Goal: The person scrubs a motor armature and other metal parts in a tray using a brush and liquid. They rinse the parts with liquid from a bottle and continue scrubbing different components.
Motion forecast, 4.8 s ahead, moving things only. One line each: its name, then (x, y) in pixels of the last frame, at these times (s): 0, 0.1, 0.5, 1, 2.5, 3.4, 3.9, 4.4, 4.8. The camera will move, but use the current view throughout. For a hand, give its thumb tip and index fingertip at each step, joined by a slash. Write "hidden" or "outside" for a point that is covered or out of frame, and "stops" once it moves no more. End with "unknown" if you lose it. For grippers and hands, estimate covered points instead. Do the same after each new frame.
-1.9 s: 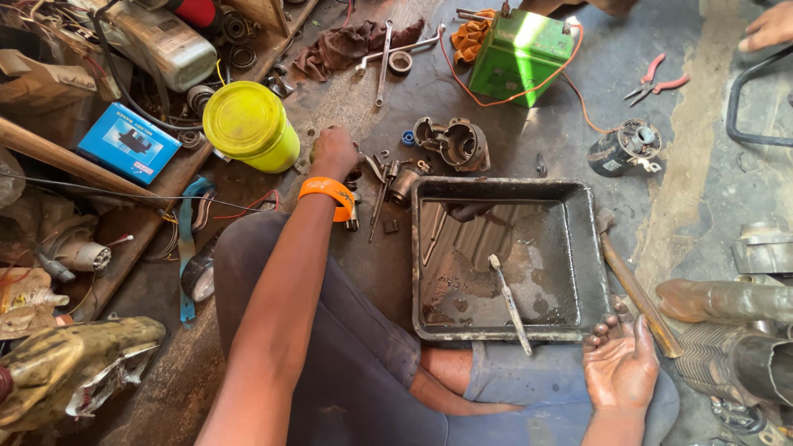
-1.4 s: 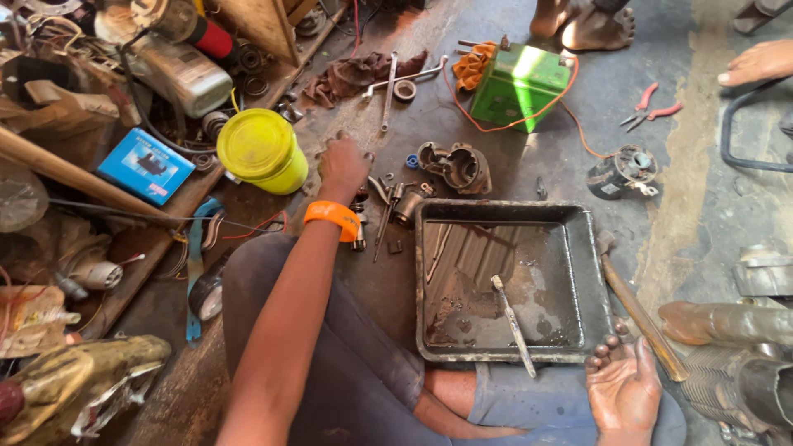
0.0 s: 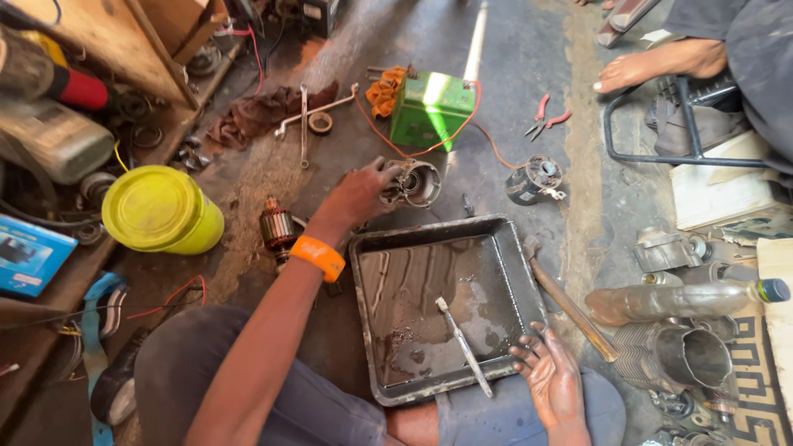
cast metal motor housing: (413, 185) (420, 183) (438, 292) (426, 286) (422, 281) (426, 276) stops
white toothbrush: (463, 346) (463, 346) (463, 346) (457, 343) (445, 301) (447, 296) (478, 315) (445, 302) (438, 320)
left hand: (394, 207)/(400, 162) (404, 210)/(406, 163) (433, 306)/(417, 276) (412, 285)/(386, 272) (406, 310)/(402, 294) (421, 309)/(405, 293) (438, 300)/(415, 270) (429, 290)/(410, 291) (432, 281)/(409, 278)
right hand: (553, 336)/(534, 326) (548, 337)/(529, 327) (495, 349)/(498, 335) (461, 352)/(466, 337) (456, 314)/(456, 300) (457, 320)/(455, 306) (474, 324)/(473, 307) (450, 318)/(449, 303) (449, 334)/(450, 317)

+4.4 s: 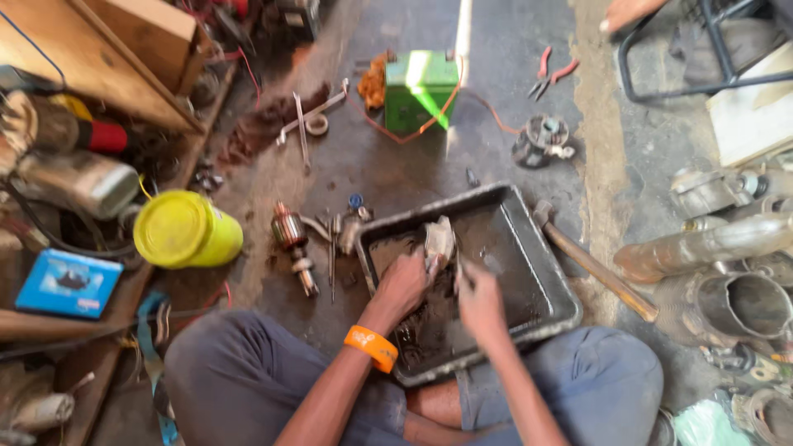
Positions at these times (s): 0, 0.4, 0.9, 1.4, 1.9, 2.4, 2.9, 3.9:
cast metal motor housing: (437, 244) (434, 243) (433, 251) (441, 257) (436, 252) (438, 257) (426, 255) (427, 271)
white toothbrush: (461, 271) (455, 290) (468, 296) (469, 271) (464, 265) (474, 293) (475, 296) (478, 301)
left hand: (437, 260)/(422, 264) (438, 251)/(418, 252) (420, 280)/(439, 235) (445, 273)/(434, 226) (440, 272)/(432, 234) (440, 267)/(431, 229) (427, 279)/(429, 238) (390, 256)/(391, 231)
right hand: (462, 285)/(461, 271) (462, 300)/(462, 284) (467, 305)/(464, 290) (471, 281)/(471, 263) (472, 285)/(469, 268) (477, 296)/(475, 277) (480, 304)/(484, 291) (478, 308)/(486, 292)

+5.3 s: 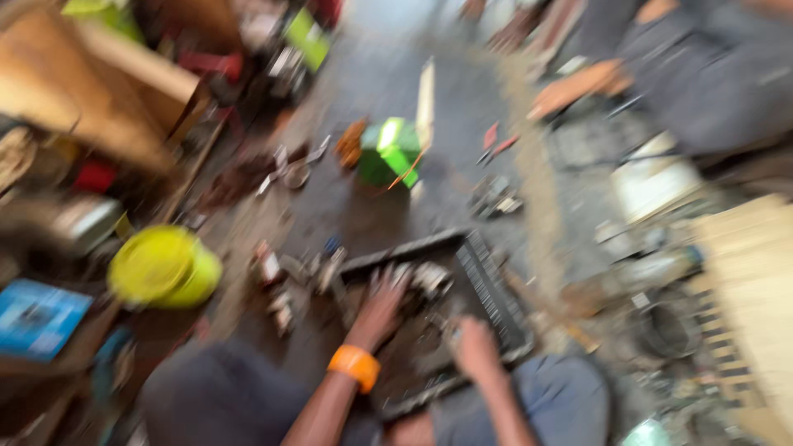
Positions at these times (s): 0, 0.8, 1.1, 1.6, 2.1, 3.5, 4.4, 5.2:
white toothbrush: (444, 326) (424, 321) (430, 315) (431, 320) (432, 325) (441, 313) (425, 315) (427, 309)
left hand: (392, 307)/(409, 266) (403, 304)/(420, 259) (407, 302)/(428, 262) (409, 271)/(397, 270) (398, 273)/(393, 273) (393, 305)/(430, 267) (402, 306)/(429, 265) (411, 310)/(426, 262)
right hand: (447, 335)/(449, 323) (436, 330)/(429, 320) (442, 319)/(437, 305) (446, 340)/(446, 334) (436, 334)/(431, 317) (436, 320)/(436, 310) (431, 318)/(425, 307) (435, 318)/(432, 307)

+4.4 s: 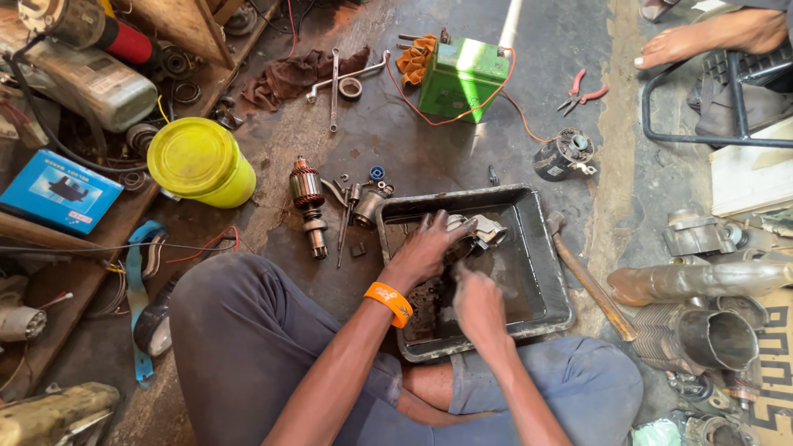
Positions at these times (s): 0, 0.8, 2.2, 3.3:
white toothbrush: (460, 271) (462, 265) (486, 268) (490, 260)
right hand: (466, 275)/(461, 262) (470, 276)/(469, 264) (493, 286)/(486, 281) (491, 280)/(481, 259)

